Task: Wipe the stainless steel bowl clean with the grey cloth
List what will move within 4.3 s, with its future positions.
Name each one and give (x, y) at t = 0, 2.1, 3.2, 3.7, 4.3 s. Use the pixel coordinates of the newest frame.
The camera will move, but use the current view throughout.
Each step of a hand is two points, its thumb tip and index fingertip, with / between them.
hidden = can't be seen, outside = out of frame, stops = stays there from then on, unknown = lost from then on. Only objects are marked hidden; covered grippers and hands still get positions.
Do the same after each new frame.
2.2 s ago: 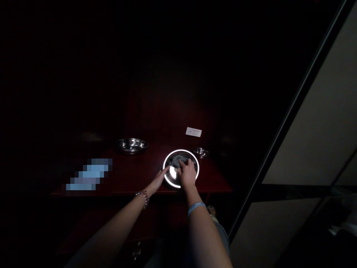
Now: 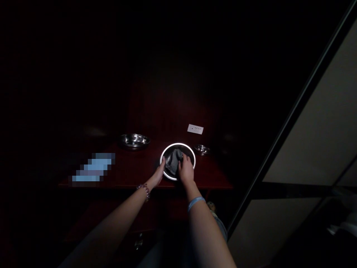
grey cloth: (176, 159) (171, 163) (171, 167) (170, 159) (184, 156)
left hand: (165, 156)/(173, 159) (162, 155)/(172, 159) (159, 156)/(166, 156) stops
right hand: (181, 161)/(181, 151) (172, 171)/(165, 167) (171, 169)/(168, 168) (169, 170)/(166, 157) (181, 167)/(180, 158)

